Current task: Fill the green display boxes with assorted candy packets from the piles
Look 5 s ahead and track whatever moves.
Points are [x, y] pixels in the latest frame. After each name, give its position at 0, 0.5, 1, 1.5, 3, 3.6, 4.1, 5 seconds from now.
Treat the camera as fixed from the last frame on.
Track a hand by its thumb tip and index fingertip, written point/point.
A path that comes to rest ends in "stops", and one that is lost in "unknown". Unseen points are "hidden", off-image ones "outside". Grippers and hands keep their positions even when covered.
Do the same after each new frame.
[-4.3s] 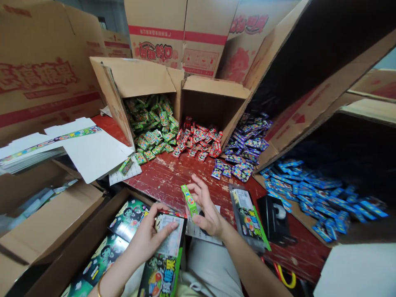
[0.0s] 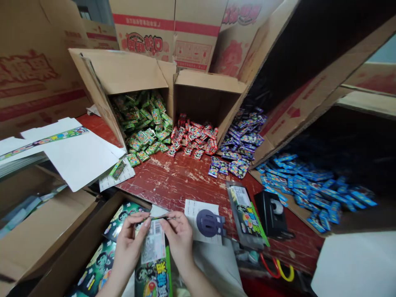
green and black display box: [155, 260] [156, 264] [158, 267] [162, 262] [171, 261] [171, 261] [167, 236] [172, 264]
left hand: [146, 221]/[142, 220] [152, 222]/[145, 216] [156, 218]/[157, 217] [168, 221]/[168, 219] [186, 226]/[176, 218] [188, 236]/[179, 220] [164, 215]/[152, 202] [172, 222]/[172, 220]
right hand: [162, 219]/[168, 216] [164, 219]/[163, 216] [168, 218]/[168, 216] [188, 204]/[187, 202] [186, 210]/[189, 191] [183, 216]/[182, 201] [198, 246]/[200, 210] [189, 222]/[199, 208]

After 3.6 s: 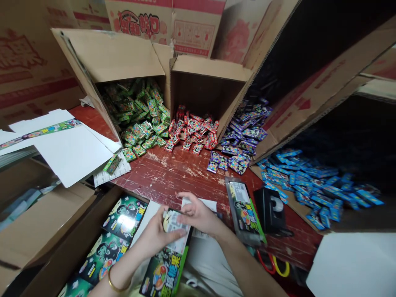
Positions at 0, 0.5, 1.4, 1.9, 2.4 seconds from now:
green and black display box: [168, 254] [165, 230] [169, 257] [169, 262] [170, 260]
left hand: [185, 231]/[176, 215] [161, 210]/[149, 197] [170, 216]/[169, 215] [169, 213]/[171, 213] [183, 226]/[174, 219]
right hand: [180, 211]/[180, 195] [195, 241]/[198, 205] [186, 217]/[197, 202] [183, 212]/[191, 196] [186, 212]/[188, 211]

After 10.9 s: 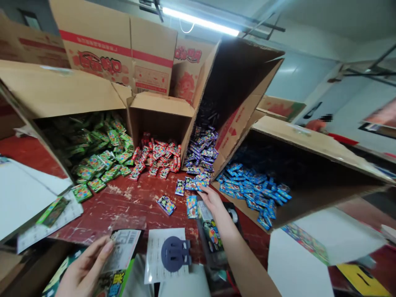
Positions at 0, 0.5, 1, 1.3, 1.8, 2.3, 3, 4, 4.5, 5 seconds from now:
green and black display box: [118, 264] [122, 274] [134, 287] [134, 289] [145, 286] [122, 292] outside outside hidden hidden
blue candy packet: [198, 185] [174, 202] [170, 208] [158, 228] [154, 236] hidden hidden hidden hidden hidden
purple candy packet: [166, 205] [166, 205] [166, 205] [166, 205] [166, 205] [166, 205] [171, 201] [128, 250] hidden hidden
red candy packet: hidden hidden hidden hidden hidden hidden hidden hidden [178, 163] [180, 187]
left hand: [111, 245]/[112, 238] [123, 244]/[127, 236] [141, 247]/[146, 252] [144, 246]/[150, 254] [148, 248]/[153, 254] [126, 257]/[119, 236] [134, 260]/[125, 243] [138, 264]/[122, 249] unknown
right hand: [199, 185]/[202, 185] [184, 205]/[183, 203] [169, 212]/[178, 191] [164, 236]/[162, 214] [156, 236]/[154, 234] [180, 206]/[183, 201] [166, 200]/[167, 199] [139, 259]/[142, 251] [179, 164]/[179, 166] [185, 189]/[186, 188]

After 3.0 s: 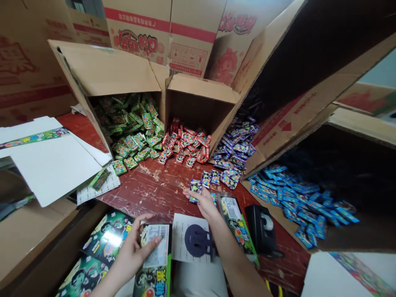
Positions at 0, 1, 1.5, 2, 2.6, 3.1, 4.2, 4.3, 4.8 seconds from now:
green and black display box: [153, 264] [155, 270] hidden hidden [158, 269] [164, 254] [159, 262] [157, 260] [164, 250]
purple candy packet: [196, 191] [158, 227] hidden hidden hidden hidden hidden hidden hidden
red candy packet: hidden hidden [204, 154] [203, 179] [169, 217] [174, 220] [166, 215] [163, 212] [168, 220]
right hand: [189, 189]/[189, 187] [164, 235]/[166, 229] [204, 155]/[203, 157] [209, 182]/[210, 181] [171, 216]/[168, 206] [174, 212]/[174, 210] [171, 210]/[173, 207] [170, 208]/[173, 204] [177, 228]/[176, 226]

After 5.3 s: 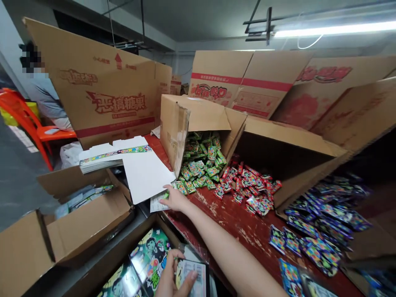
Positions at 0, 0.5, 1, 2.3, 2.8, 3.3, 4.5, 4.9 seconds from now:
green and black display box: [192, 280] [199, 287] outside outside outside outside hidden [193, 214]
green candy packet: [163, 197] [219, 226] outside outside hidden hidden hidden hidden
dark purple round plastic stand: outside outside outside outside outside outside [235, 289] [276, 295]
left hand: [192, 271]/[184, 262] [202, 268]/[192, 255] outside/[200, 247] outside/[205, 260] [205, 296]/[200, 283] [193, 284]/[188, 271] unknown
right hand: [162, 202]/[167, 192] [217, 225]/[216, 214] [231, 283]/[224, 253] outside outside outside/[205, 288] outside/[236, 276] [273, 294]/[274, 280]

